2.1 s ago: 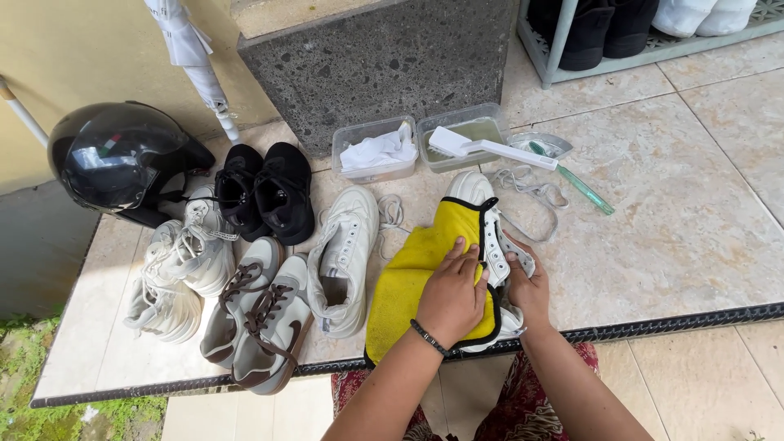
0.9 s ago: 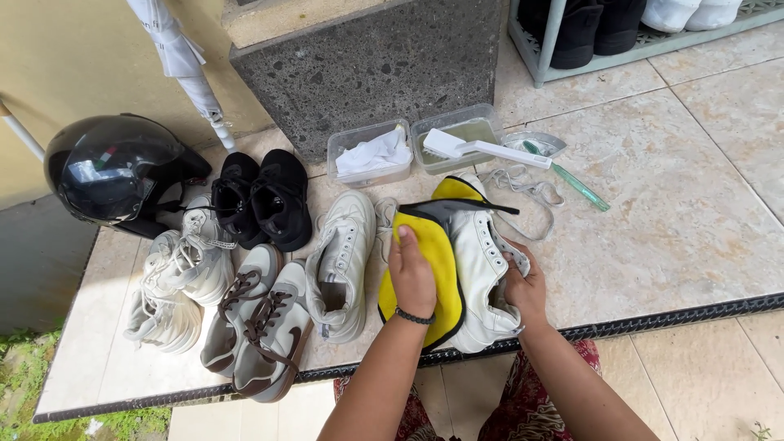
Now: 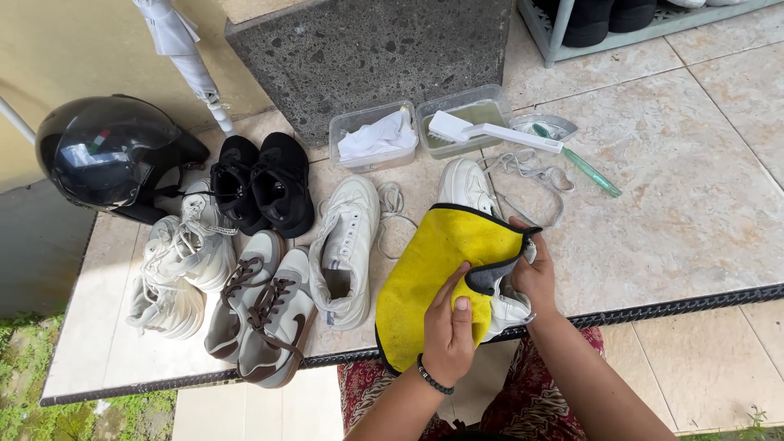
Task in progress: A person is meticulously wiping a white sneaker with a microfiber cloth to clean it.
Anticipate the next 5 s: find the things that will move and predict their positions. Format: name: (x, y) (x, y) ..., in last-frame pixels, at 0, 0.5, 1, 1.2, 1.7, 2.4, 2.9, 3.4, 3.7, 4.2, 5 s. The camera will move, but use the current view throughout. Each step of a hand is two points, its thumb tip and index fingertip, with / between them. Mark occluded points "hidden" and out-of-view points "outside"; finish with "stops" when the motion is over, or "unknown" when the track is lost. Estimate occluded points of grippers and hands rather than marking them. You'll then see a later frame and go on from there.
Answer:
yellow microfiber cloth: (435, 272) (428, 269) (424, 271) (426, 266) (434, 277) (428, 278) (421, 277) (414, 286) (411, 290) (413, 293) (428, 282)
white unlaced sneaker: (480, 251) (480, 250) (471, 244) (471, 246) (467, 245) (467, 247) (472, 241) (468, 240) (463, 241) (464, 241) (469, 236)
left hand: (463, 301)/(467, 267) (498, 279)/(482, 243) (488, 273)/(468, 236) (475, 271)/(471, 250) (472, 268)/(458, 242) (463, 262)/(459, 253) (513, 319)/(466, 255) (508, 325)/(451, 276) (478, 307)/(447, 304) (483, 309)/(455, 324) (500, 316)/(488, 296)
right hand: (508, 240)/(511, 223) (486, 249)/(497, 242) (469, 245)/(478, 234) (471, 246)/(481, 232) (465, 247)/(475, 230) (465, 245)/(474, 235) (479, 240)/(479, 235) (472, 240)/(472, 233) (468, 241)/(470, 233) (472, 241)/(475, 235) (483, 244)/(482, 236)

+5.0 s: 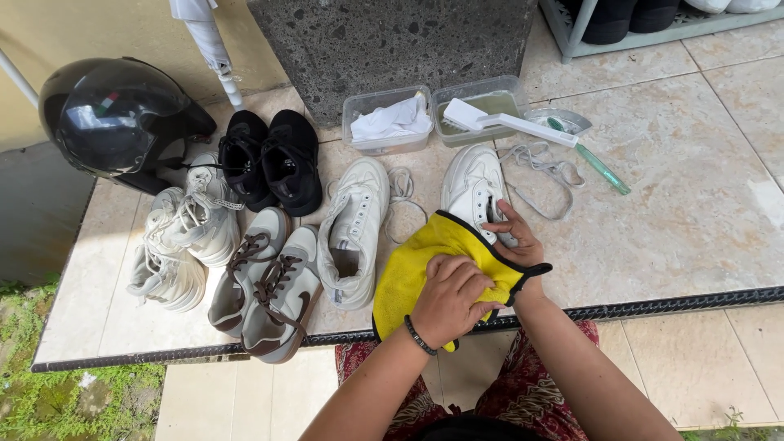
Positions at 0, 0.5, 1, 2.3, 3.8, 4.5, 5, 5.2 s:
yellow microfiber cloth: (435, 267) (424, 286) (414, 276) (421, 283) (431, 275) (443, 284) (438, 291) (441, 296)
white unlaced sneaker: (475, 225) (460, 232) stops
left hand: (505, 303)/(493, 284) (396, 246)/(427, 251) (468, 278)/(448, 281) (425, 260)/(452, 275) (430, 254)/(445, 257) (420, 247)/(438, 252) (480, 272)/(457, 269) (439, 245)/(444, 269)
right hand: (488, 234)/(488, 226) (469, 229)/(463, 220) (460, 230)/(462, 223) (469, 223)/(455, 209) (472, 217)/(458, 205) stops

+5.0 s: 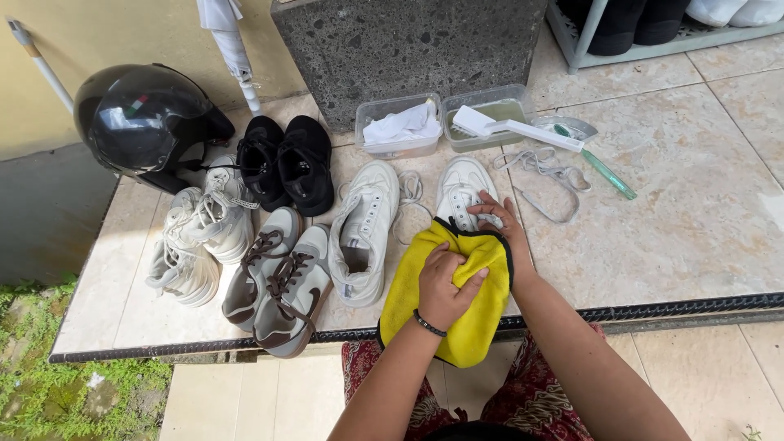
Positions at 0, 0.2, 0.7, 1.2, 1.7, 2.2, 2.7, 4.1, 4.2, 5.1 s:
yellow microfiber cloth: (446, 289) (449, 294) (448, 293) (464, 290) (462, 289) (507, 264) (510, 265) (510, 269) (511, 271) (512, 292)
left hand: (488, 271)/(465, 269) (447, 243)/(452, 267) (458, 261)/(457, 264) (454, 274)/(445, 234) (446, 229)/(451, 229) (470, 218)/(472, 192) (476, 262)/(449, 224) (467, 267)/(449, 250) (468, 267)/(450, 250) (456, 271)/(452, 254)
right hand: (483, 223)/(468, 208) (483, 221)/(468, 206) (480, 234)/(479, 205) (472, 294)/(468, 250) (473, 298)/(467, 283) (553, 207)/(597, 187) (480, 246)/(502, 218) (479, 242)/(489, 245) (486, 243)/(495, 253) (480, 281)/(497, 271)

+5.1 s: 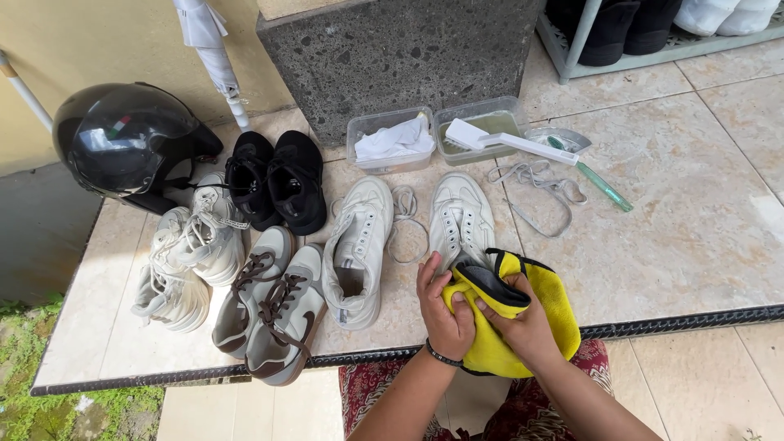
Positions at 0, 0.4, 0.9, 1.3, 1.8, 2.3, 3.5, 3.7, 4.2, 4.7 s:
yellow microfiber cloth: (512, 312) (508, 313) (504, 319) (508, 308) (507, 296) (504, 297) (507, 312) (506, 298) (501, 263) (497, 259)
left hand: (454, 294)/(450, 276) (455, 297)/(447, 272) (456, 296)/(448, 270) (456, 296)/(447, 270) (455, 293)/(445, 269) (458, 293)/(448, 268) (460, 294)/(448, 267) (449, 286)/(434, 258) (462, 260)/(447, 237) (454, 279)/(444, 236)
right hand: (478, 302)/(496, 290) (483, 305)/(491, 287) (493, 302)/(499, 277) (483, 319)/(480, 290) (476, 278)/(473, 243) (461, 259)/(462, 225) (494, 299)/(488, 267) (523, 260)/(512, 250) (463, 223)/(459, 201) (454, 217)/(459, 191)

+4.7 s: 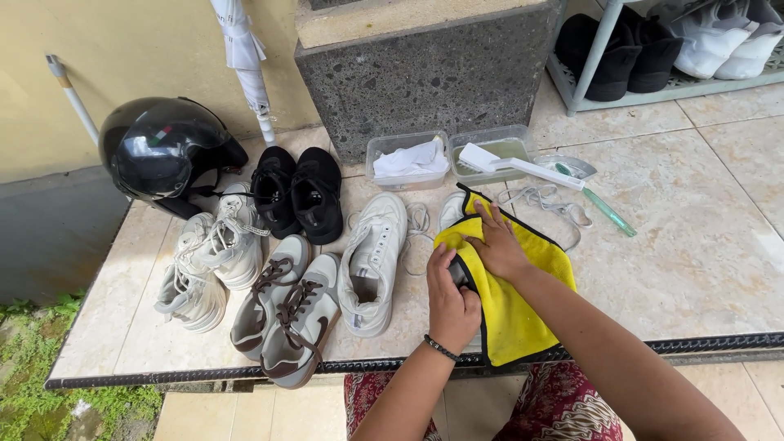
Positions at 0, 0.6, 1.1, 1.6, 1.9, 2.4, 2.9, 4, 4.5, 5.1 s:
yellow microfiber cloth: (505, 277) (496, 261) (496, 264) (497, 260) (500, 262) (497, 261) (497, 262) (496, 260) (497, 265) (499, 278)
right hand: (464, 234)/(470, 211) (451, 226)/(455, 203) (442, 233)/(449, 199) (447, 223)/(454, 188) (466, 210)/(458, 195) (468, 204)/(480, 195) (466, 203)/(467, 189) (471, 218)/(459, 189) (481, 218)/(477, 186) (495, 220)/(494, 199)

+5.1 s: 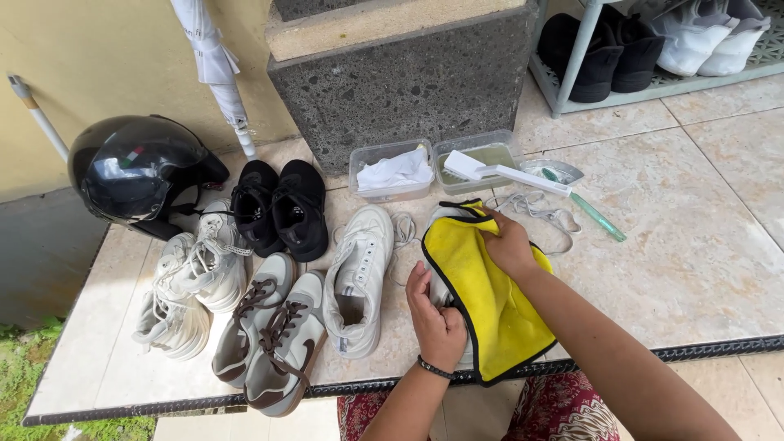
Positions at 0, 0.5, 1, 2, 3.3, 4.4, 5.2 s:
yellow microfiber cloth: (490, 288) (491, 304) (490, 277) (495, 324) (497, 314) (501, 286) (520, 292)
left hand: (440, 315)/(431, 272) (441, 311)/(430, 274) (439, 317)/(428, 276) (444, 316)/(430, 276) (444, 313)/(433, 274) (444, 315)/(435, 276) (493, 327)/(466, 322)
right hand: (483, 229)/(482, 207) (479, 268)/(477, 236) (464, 242)/(456, 207) (496, 271)/(491, 269) (489, 277)/(497, 253) (466, 280)/(465, 253) (513, 278)/(505, 287)

